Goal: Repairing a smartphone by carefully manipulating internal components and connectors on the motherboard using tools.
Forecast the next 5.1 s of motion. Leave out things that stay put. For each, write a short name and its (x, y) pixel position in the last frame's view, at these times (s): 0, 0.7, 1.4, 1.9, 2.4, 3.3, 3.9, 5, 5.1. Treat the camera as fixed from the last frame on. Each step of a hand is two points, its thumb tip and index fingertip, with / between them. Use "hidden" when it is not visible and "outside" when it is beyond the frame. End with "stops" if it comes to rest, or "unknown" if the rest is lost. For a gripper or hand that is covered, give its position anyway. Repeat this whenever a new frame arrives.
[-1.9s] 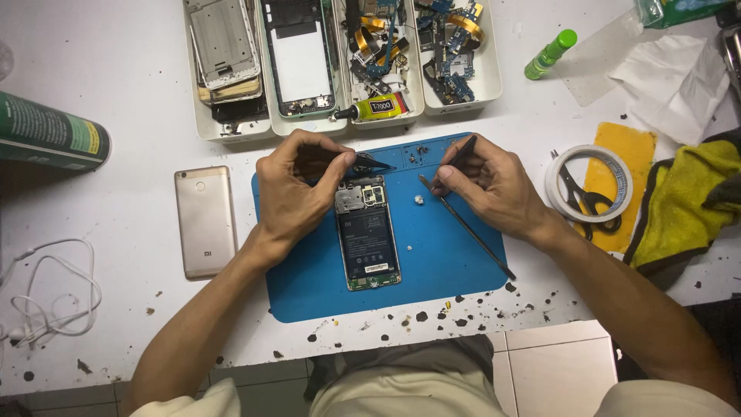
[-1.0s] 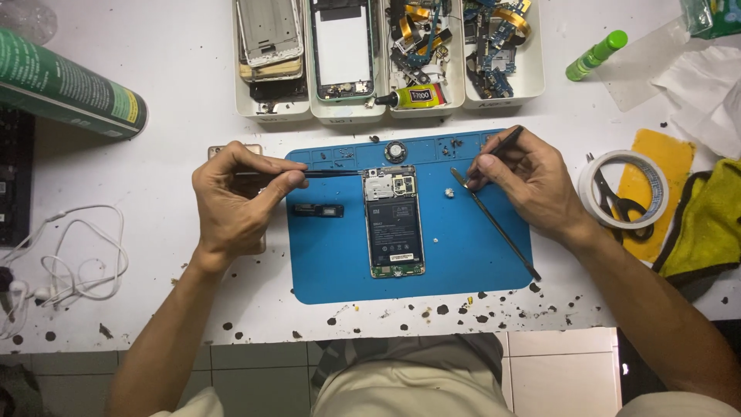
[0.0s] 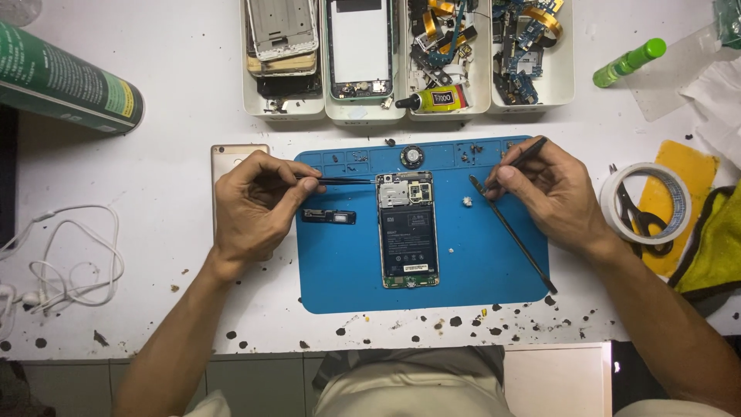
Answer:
black tweezers: (325, 182) (325, 176) (327, 178) (326, 177) (326, 178) (346, 259) (346, 264) hidden hidden
small black precision screwdriver: (516, 162) (438, 164) (408, 166) (407, 166) (406, 166) (376, 162) (377, 168) hidden hidden
left hand: (316, 184)/(300, 187) (315, 178)/(299, 183) (317, 175)/(301, 182) (315, 177)/(302, 182) (316, 176)/(301, 181) (339, 261)/(332, 253) (331, 259)/(345, 256) (398, 278)/(398, 247) (399, 284)/(396, 246)
right hand: (501, 169)/(497, 164) (433, 161)/(421, 159) (400, 161)/(390, 159) (394, 163)/(383, 163) (391, 163)/(381, 163) (383, 166)/(357, 143) (384, 165)/(360, 159) (383, 168)/(365, 172) (381, 169)/(365, 174)

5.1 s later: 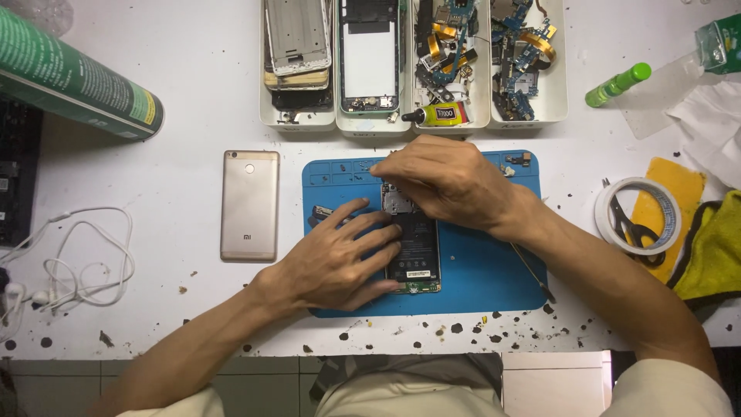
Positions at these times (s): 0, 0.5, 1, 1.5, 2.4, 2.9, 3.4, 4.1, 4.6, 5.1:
left hand: (403, 285)/(400, 249) (397, 286)/(402, 243) (399, 284)/(402, 244) (398, 283)/(402, 245) (399, 277)/(402, 232) stops
right hand: (388, 173)/(372, 177) (383, 170)/(369, 162) (385, 178)/(375, 176) (387, 173)/(369, 176) (390, 175)/(369, 179) (388, 173)/(372, 177) (389, 173)/(375, 180) (388, 173)/(371, 179) (391, 176)/(377, 180) (386, 177)/(378, 177)

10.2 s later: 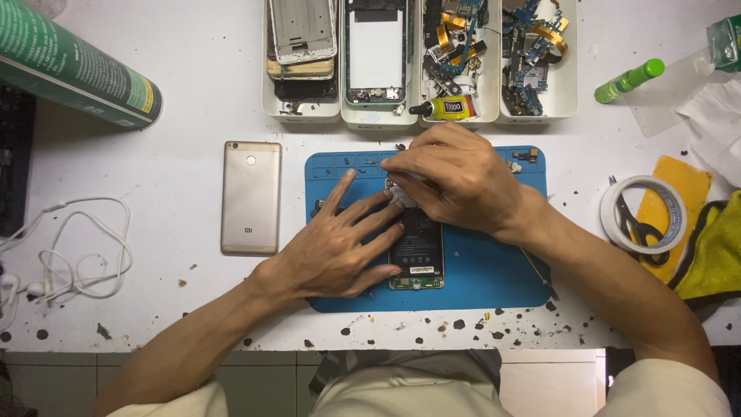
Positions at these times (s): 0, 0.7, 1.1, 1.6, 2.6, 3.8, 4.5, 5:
small black precision screwdriver: hidden hidden (453, 130) (462, 161) (477, 207) (483, 156) (467, 172) (465, 172)
left hand: (403, 270)/(406, 228) (403, 269)/(405, 229) (398, 261)/(400, 224) (391, 247)/(395, 202) (390, 249)/(392, 212) (410, 219)/(414, 176) (428, 219)/(425, 171) (426, 216)/(419, 178)
right hand: (395, 170)/(385, 168) (387, 176)/(384, 172) (461, 126)/(442, 118) (438, 242)/(442, 187) (441, 239)/(447, 184) (491, 165)/(486, 149) (472, 180)/(474, 169) (470, 178)/(477, 175)

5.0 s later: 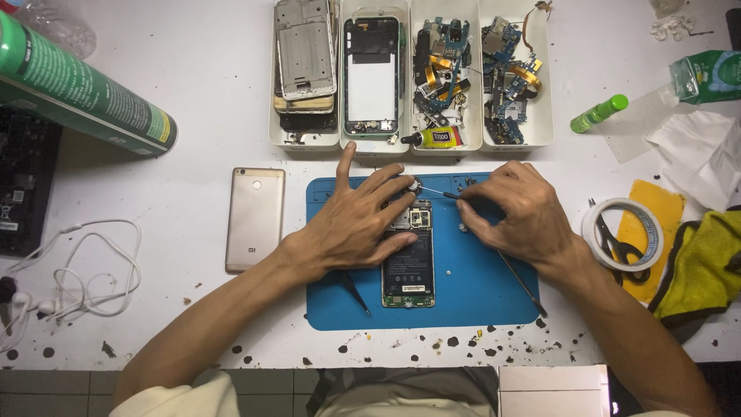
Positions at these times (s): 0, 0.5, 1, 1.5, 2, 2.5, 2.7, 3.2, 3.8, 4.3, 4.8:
small black precision screwdriver: (453, 196) (449, 197) (447, 198) (450, 195) (452, 193) (452, 192) (471, 187) (477, 184) (453, 193) (461, 188) (460, 198)
left hand: (417, 236)/(411, 201) (417, 234)/(412, 201) (417, 234)/(412, 201) (416, 229)/(411, 201) (414, 227)/(413, 200) (415, 225)/(412, 200) (415, 227)/(411, 201) (376, 192)/(385, 184) (403, 229)/(407, 200) (411, 228)/(408, 201) (333, 190)/(352, 180)
right hand: (458, 202)/(465, 199) (451, 203)/(456, 197) (447, 203)/(449, 199) (453, 201)/(454, 197) (459, 197)/(459, 193) (453, 198)/(455, 192) (476, 188)/(475, 182) (478, 185)/(474, 172) (454, 194)/(446, 187) (467, 188)/(461, 179) (462, 199)/(448, 189)

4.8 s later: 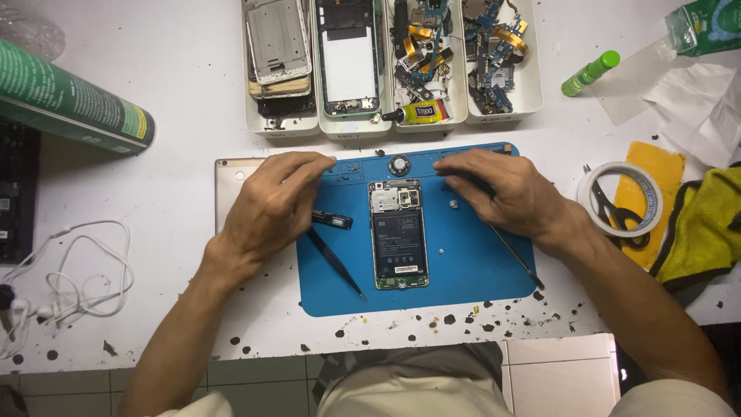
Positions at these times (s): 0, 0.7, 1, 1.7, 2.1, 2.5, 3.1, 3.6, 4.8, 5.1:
small black precision screwdriver: (446, 173) (438, 174) (477, 156) (471, 147) (465, 147) (462, 150) (448, 167) (446, 167) (442, 172) (441, 172)
left hand: (315, 175)/(333, 163) (367, 232)/(367, 211) (358, 225)/(358, 215) (360, 223)/(360, 213) (359, 223)/(360, 214) (361, 223)/(360, 214) (378, 242)/(381, 209) stops
right hand: (448, 174)/(432, 164) (446, 183)/(431, 171) (473, 161)/(466, 141) (475, 141)/(473, 128) (463, 147)/(457, 137) (461, 151)/(455, 143) (455, 168)/(447, 155) (450, 166)/(446, 155) (445, 170)/(438, 161) (446, 170)/(439, 161)

